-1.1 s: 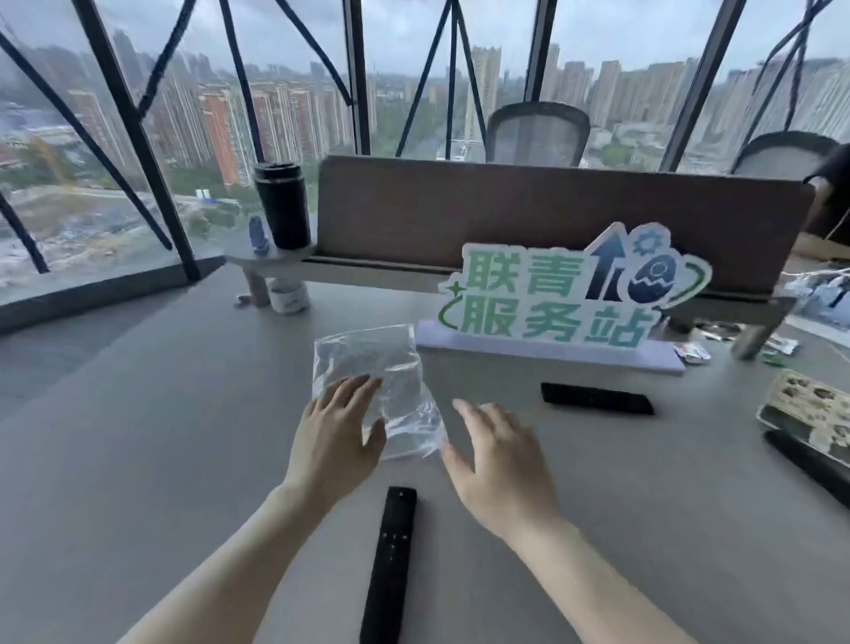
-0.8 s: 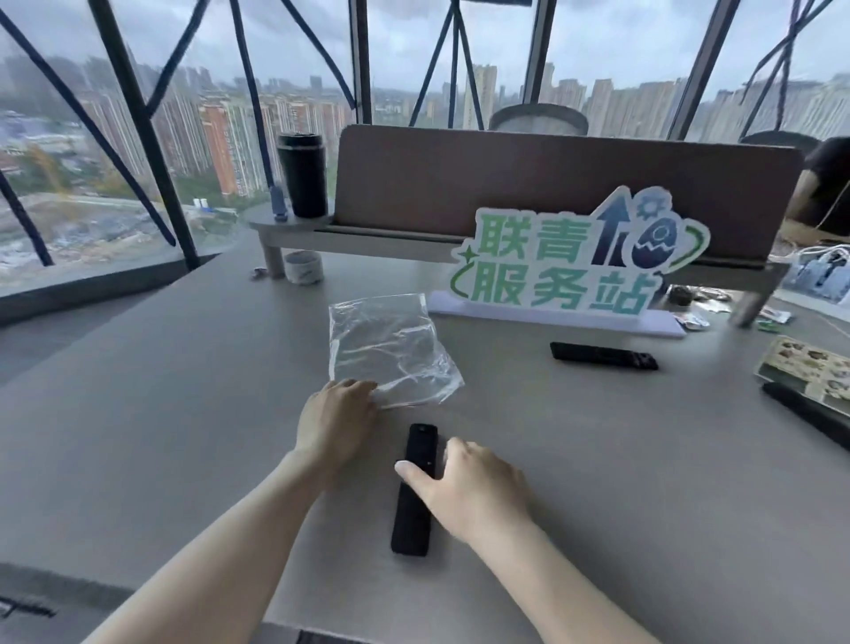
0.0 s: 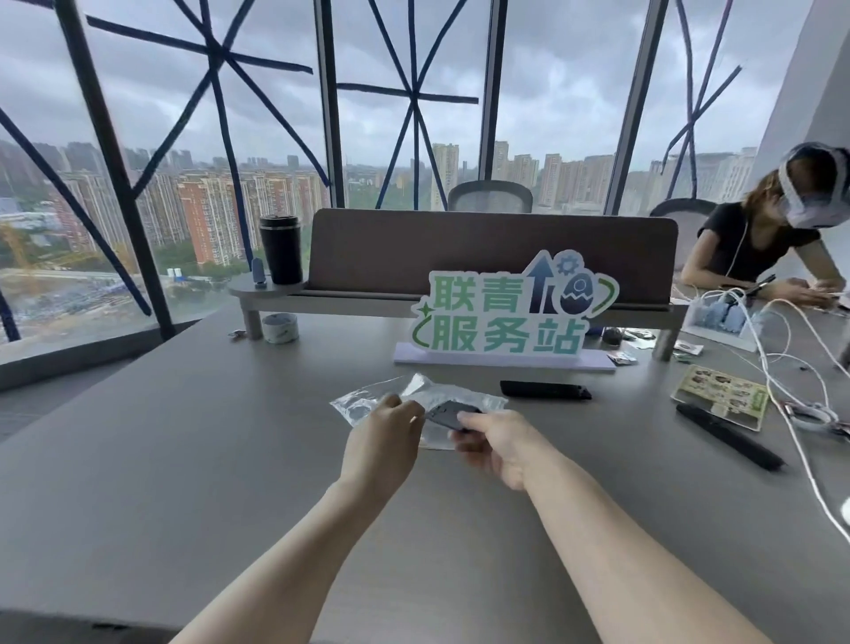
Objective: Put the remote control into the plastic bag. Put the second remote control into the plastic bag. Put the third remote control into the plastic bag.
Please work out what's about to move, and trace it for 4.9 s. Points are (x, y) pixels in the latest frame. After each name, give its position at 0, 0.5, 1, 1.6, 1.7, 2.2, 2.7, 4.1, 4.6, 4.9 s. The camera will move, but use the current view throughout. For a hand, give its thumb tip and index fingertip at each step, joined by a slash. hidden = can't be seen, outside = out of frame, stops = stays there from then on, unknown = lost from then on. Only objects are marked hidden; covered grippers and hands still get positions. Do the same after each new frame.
clear plastic zip bag: (418, 409) (452, 426) (461, 415) (489, 421) (495, 422) (514, 432) (576, 402) (526, 445) (530, 389) (569, 404)
black remote control: (453, 416) (467, 426) (479, 427) (522, 454) (525, 455) (526, 459) (560, 423) hidden hidden (521, 449)
black remote control: (546, 390) (546, 390) (540, 387) (602, 452) (575, 451) (554, 456) (591, 418) hidden hidden (576, 467)
black remote control: (729, 437) (729, 437) (729, 437) (729, 437) (729, 437) (729, 437) (721, 436) (533, 456) (528, 417) (591, 462)
left hand: (418, 416)/(419, 422) (461, 419)/(478, 420) (482, 380)/(487, 386) (541, 381)/(529, 409) (555, 384)/(541, 414) (559, 385)/(540, 408) (603, 325)/(587, 351) (549, 418)/(545, 428) (487, 351)/(494, 340) (508, 297)/(513, 279)
right hand: (457, 423)/(453, 423) (591, 411)/(590, 396) (553, 400)/(566, 396) (607, 451)/(615, 468) (573, 447)/(581, 467) (682, 455)/(657, 445) (753, 441)/(754, 447) (578, 450)/(577, 447) (630, 360)/(604, 349) (664, 295)/(639, 282)

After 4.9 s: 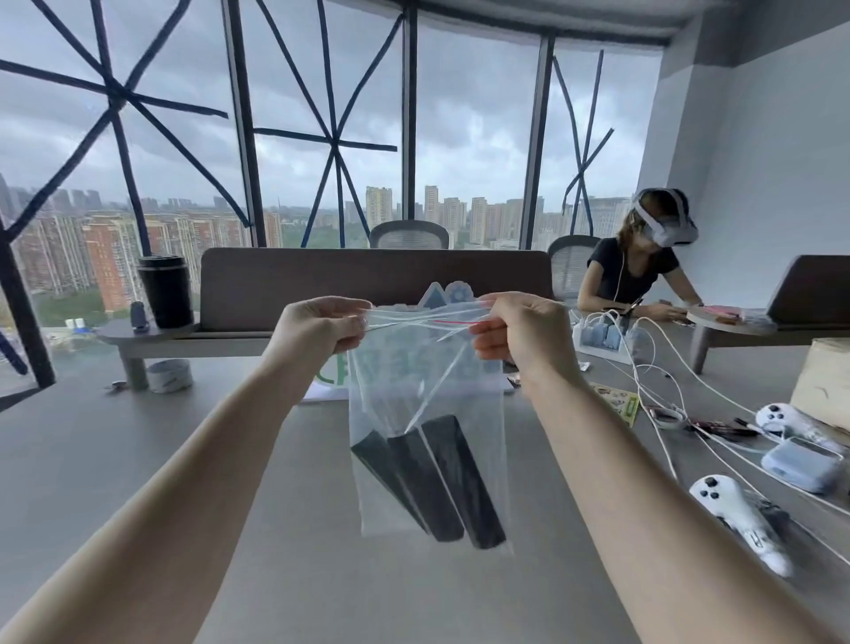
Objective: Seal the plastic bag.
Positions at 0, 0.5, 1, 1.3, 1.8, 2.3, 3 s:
clear plastic zip bag: (428, 425) (475, 466) (483, 443) (483, 451) (476, 441) (455, 444) (363, 442)
black remote control: (384, 475) (442, 525) (442, 498) (446, 517) (433, 503) (419, 504) (305, 512)
black remote control: (425, 486) (467, 525) (467, 499) (470, 512) (458, 503) (446, 507) (332, 517)
black remote control: (464, 481) (495, 522) (491, 494) (492, 502) (481, 496) (468, 497) (362, 513)
left hand: (366, 325)/(370, 308) (366, 366)/(378, 361) (430, 323)/(447, 320) (438, 339)/(444, 342) (438, 327)/(441, 339) (397, 329)/(403, 336) (285, 325)/(293, 321)
right hand: (499, 316)/(477, 306) (529, 338)/(517, 345) (456, 332)/(464, 338) (452, 338)/(462, 343) (448, 325)/(457, 336) (468, 334)/(473, 351) (458, 344)/(465, 361)

